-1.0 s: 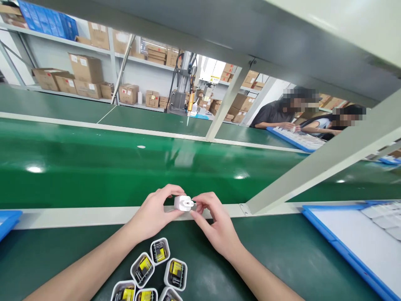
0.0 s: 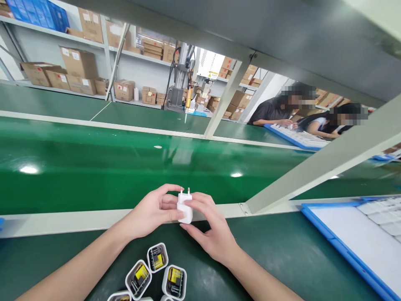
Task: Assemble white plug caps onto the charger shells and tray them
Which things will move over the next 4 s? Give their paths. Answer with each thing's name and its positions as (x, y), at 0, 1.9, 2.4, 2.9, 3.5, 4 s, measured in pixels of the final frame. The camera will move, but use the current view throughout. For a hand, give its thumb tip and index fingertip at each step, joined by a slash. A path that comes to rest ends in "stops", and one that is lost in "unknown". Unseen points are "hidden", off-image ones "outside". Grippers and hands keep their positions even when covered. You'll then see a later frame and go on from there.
white two-pin plug cap: hidden hidden hidden (52, 224) (180, 219) (194, 207)
white charger shell with circuit board: (157, 258) (157, 258) (157, 258) (157, 258) (162, 259) (194, 236)
left hand: (187, 214)/(184, 191) (179, 196)/(182, 191) unknown

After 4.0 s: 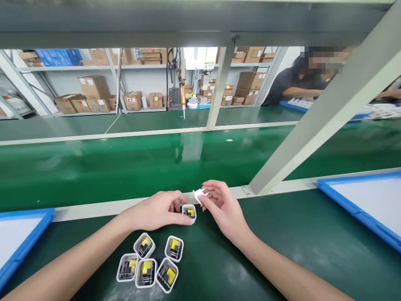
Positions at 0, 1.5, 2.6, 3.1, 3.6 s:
white two-pin plug cap: (200, 196) (205, 219) hidden hidden hidden
white charger shell with circuit board: outside outside outside outside (87, 181)
left hand: (193, 218)/(188, 211) (187, 218)/(179, 213) (188, 205)/(190, 205) (182, 188)/(187, 185) (68, 189)/(67, 183)
right hand: (199, 195)/(203, 187) (191, 205)/(189, 207) unknown

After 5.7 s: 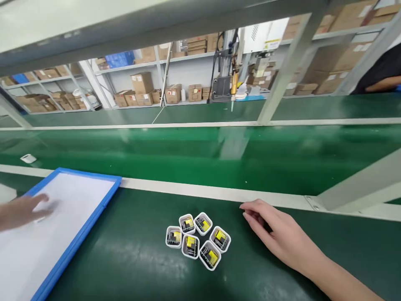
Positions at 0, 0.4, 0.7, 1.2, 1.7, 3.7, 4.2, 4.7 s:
white charger shell with circuit board: (203, 223) (203, 223) (203, 223) (209, 228) (233, 216) hidden hidden hidden
white two-pin plug cap: (39, 218) (145, 222) (259, 226) (263, 217) (249, 212) hidden hidden hidden
white charger shell with circuit board: (28, 158) (28, 158) (28, 158) (28, 158) (28, 158) (28, 158) (28, 158) (128, 161)
right hand: (248, 215)/(241, 211) (246, 214)/(238, 208) (250, 227)/(249, 212) (246, 214)/(249, 209) (245, 214)/(241, 210) unknown

